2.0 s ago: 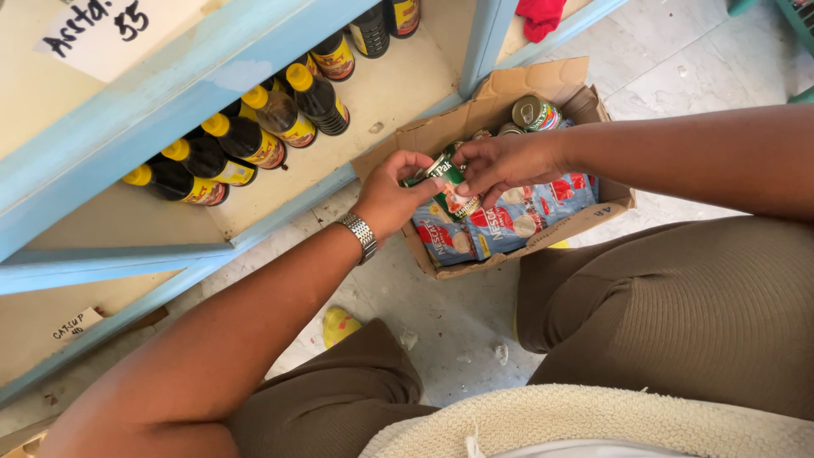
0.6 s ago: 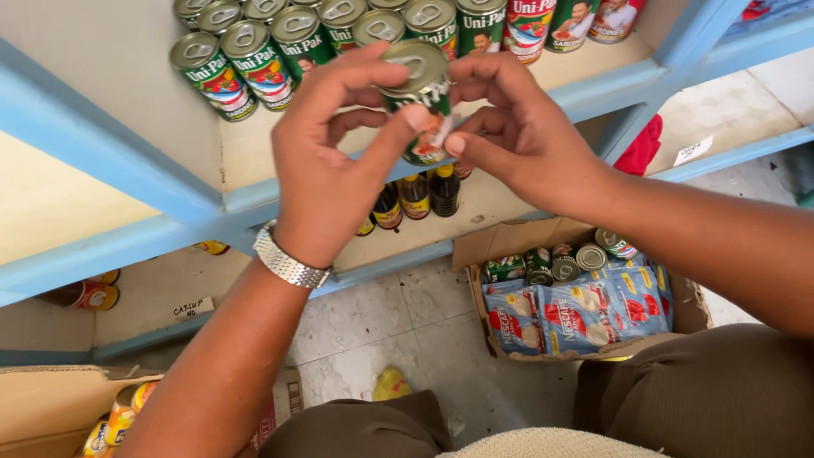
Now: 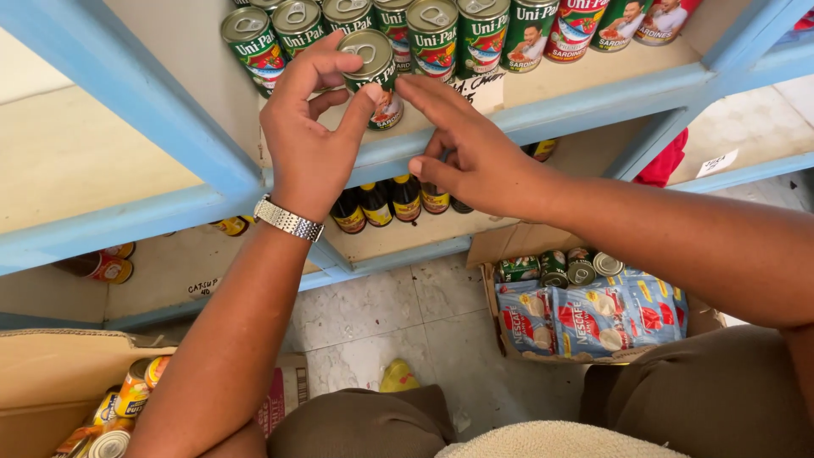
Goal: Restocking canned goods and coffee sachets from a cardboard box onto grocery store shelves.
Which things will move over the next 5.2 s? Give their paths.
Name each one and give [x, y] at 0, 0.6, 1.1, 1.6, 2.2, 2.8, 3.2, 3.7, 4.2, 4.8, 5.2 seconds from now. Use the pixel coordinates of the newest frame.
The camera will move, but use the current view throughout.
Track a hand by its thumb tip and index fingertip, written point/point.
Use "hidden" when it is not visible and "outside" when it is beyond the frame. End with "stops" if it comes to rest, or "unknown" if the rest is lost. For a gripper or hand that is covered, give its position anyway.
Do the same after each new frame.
green Uni-Pak sardine can: [374, 80] [376, 77] [382, 67] [382, 60] [389, 69] stops
green Uni-Pak sardine can: hidden hidden hidden hidden hidden hidden [631, 218] [633, 229] [628, 230] [600, 259] [573, 243]
left hand: [376, 92]/[356, 62] [373, 86]/[357, 56] [382, 77]/[368, 49] [386, 67]/[374, 37] [365, 73]/[335, 43] [534, 242]/[563, 237] [568, 268]/[596, 259] [565, 287]/[585, 256] [585, 272]/[602, 236] [590, 256]/[568, 247] [554, 225]/[545, 229]
right hand: [418, 169]/[399, 81] [413, 202]/[383, 120] [406, 200]/[391, 126] [410, 165]/[402, 133] [411, 162]/[375, 112] [615, 235]/[592, 217] [643, 236]/[616, 217] [633, 247]/[613, 222] [614, 250]/[608, 221] [583, 270]/[577, 234] [576, 265]/[565, 238]

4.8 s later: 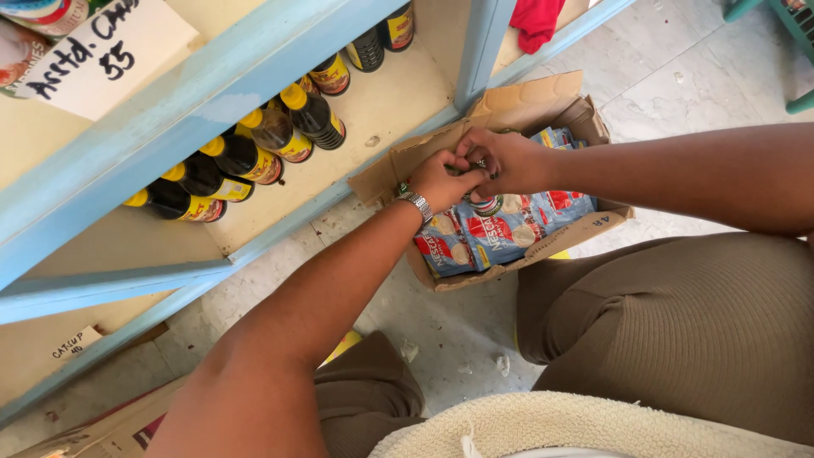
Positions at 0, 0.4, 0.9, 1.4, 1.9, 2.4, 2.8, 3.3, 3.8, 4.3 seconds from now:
green Uni-Pak sardine can: [483, 184] [448, 177] [388, 168] [240, 124] outside outside outside outside outside outside
left hand: [487, 175]/[465, 169] [435, 153]/[432, 158] [392, 172]/[368, 151] [240, 167]/[199, 96] outside outside outside outside outside outside
right hand: [476, 198]/[462, 156] [465, 197]/[450, 165] [410, 202]/[393, 162] [312, 196]/[271, 84] [98, 217]/outside [58, 227]/outside [79, 247]/outside [112, 248]/outside [139, 245]/[23, 169] [142, 231]/[35, 165]

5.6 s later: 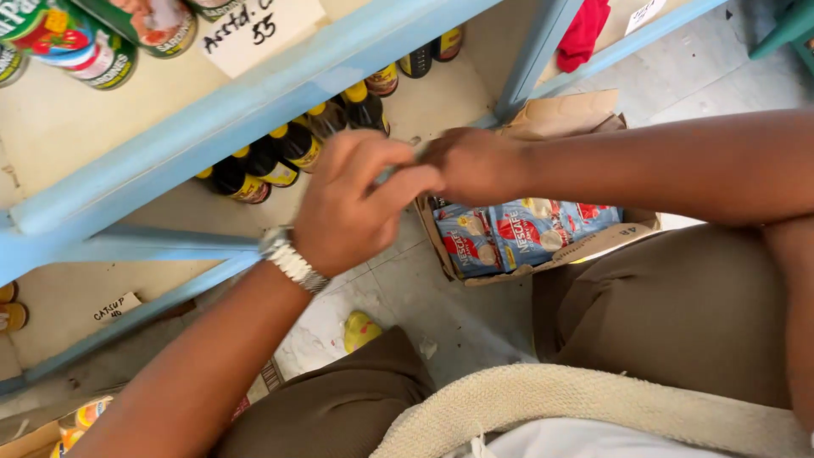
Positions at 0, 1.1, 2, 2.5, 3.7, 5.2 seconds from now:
green Uni-Pak sardine can: hidden [537, 171] [536, 166] [513, 172] [381, 173] [26, 64]
left hand: [393, 185]/[430, 179] [515, 212]/[528, 164] [507, 193]/[510, 158] [504, 173]/[493, 156] [361, 164]/[354, 137] [54, 108]/outside
right hand: [438, 194]/[418, 188] [533, 155]/[529, 146] [534, 164]/[538, 162] [522, 175]/[517, 172] [393, 203]/[385, 157] [116, 135]/[73, 90]

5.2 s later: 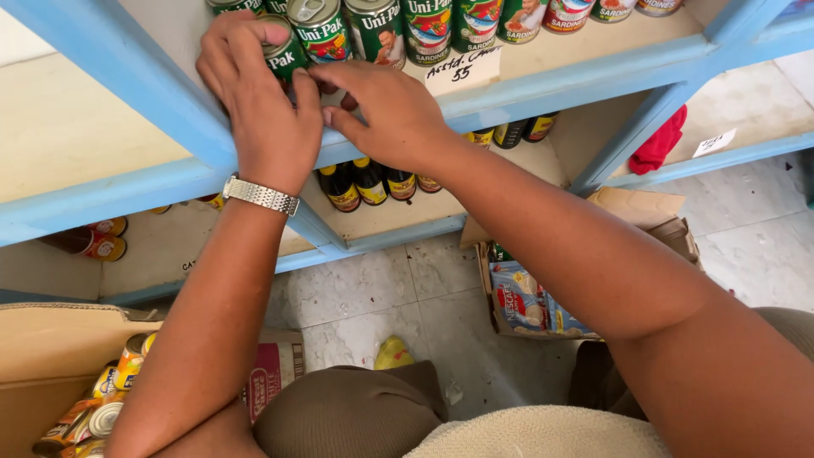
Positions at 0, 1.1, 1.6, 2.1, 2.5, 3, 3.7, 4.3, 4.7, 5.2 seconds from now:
green Uni-Pak sardine can: [285, 53] hidden hidden hidden hidden [318, 76] stops
green Uni-Pak sardine can: [575, 240] [575, 240] [575, 240] [575, 240] [575, 240] [575, 240] [575, 240] [585, 233] [607, 246] [615, 250]

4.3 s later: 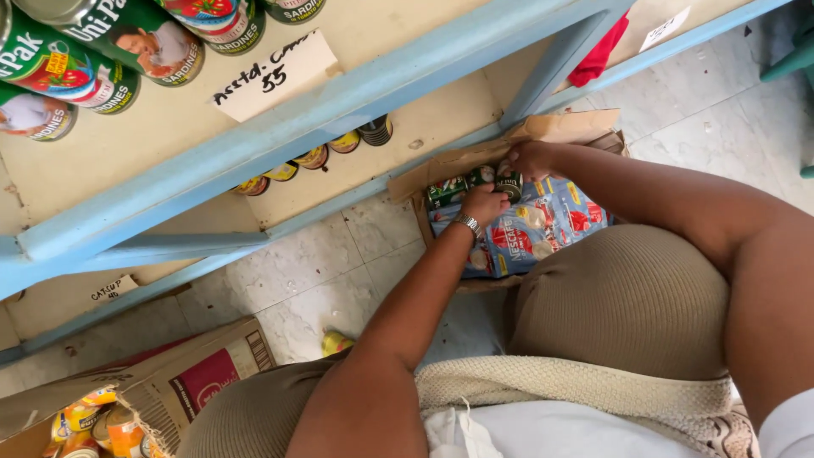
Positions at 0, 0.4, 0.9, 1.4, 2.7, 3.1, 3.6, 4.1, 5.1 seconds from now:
green Uni-Pak sardine can: [509, 187] [527, 203] [532, 205] [513, 204] outside [73, 210] [82, 204] [84, 219] hidden
left hand: [509, 196]/[507, 196] [518, 222]/[510, 216] [521, 214]/[525, 211] [518, 207]/[495, 191] [6, 188]/outside [25, 191]/[9, 181] [21, 181]/[22, 173] [20, 177]/[11, 170] [39, 178]/outside
right hand: [516, 176]/[513, 177] [519, 179]/[521, 178] [527, 187]/[534, 196] [521, 201]/[520, 197] [147, 164]/[123, 65] [115, 219]/[88, 167] [111, 227]/[89, 183] [122, 213]/[97, 181] [112, 243]/[70, 231]

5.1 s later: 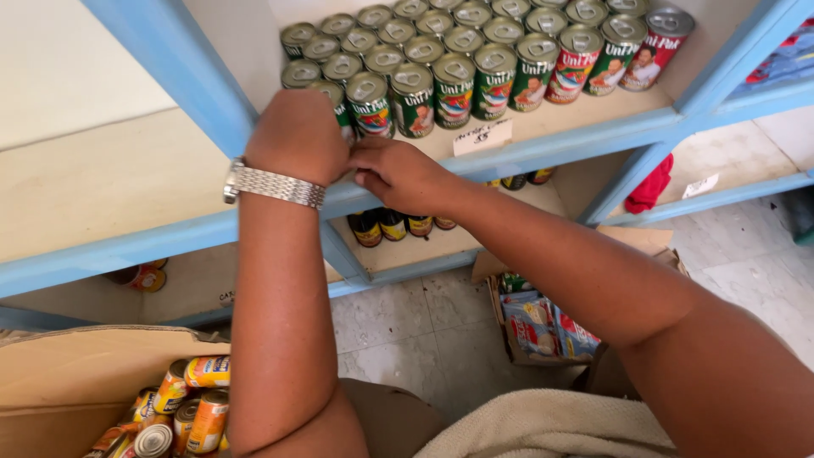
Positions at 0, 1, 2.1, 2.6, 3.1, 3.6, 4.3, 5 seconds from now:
green Uni-Pak sardine can: [555, 277] [555, 277] [551, 251] [547, 252] [544, 257] [540, 269] [547, 274] [533, 293]
left hand: [348, 133]/[326, 128] [529, 265]/[534, 262] [522, 290]/[548, 270] [527, 272]/[541, 268] [531, 264]/[537, 258] [518, 273]/[519, 270] [537, 270]/[521, 250] [519, 276]/[509, 263]
right hand: [359, 181]/[343, 168] [569, 261]/[553, 259] [560, 264]/[542, 251] [554, 256]/[550, 252] [553, 262]/[546, 249] [543, 271]/[548, 275] [546, 283]/[538, 280] [529, 279]/[517, 279]

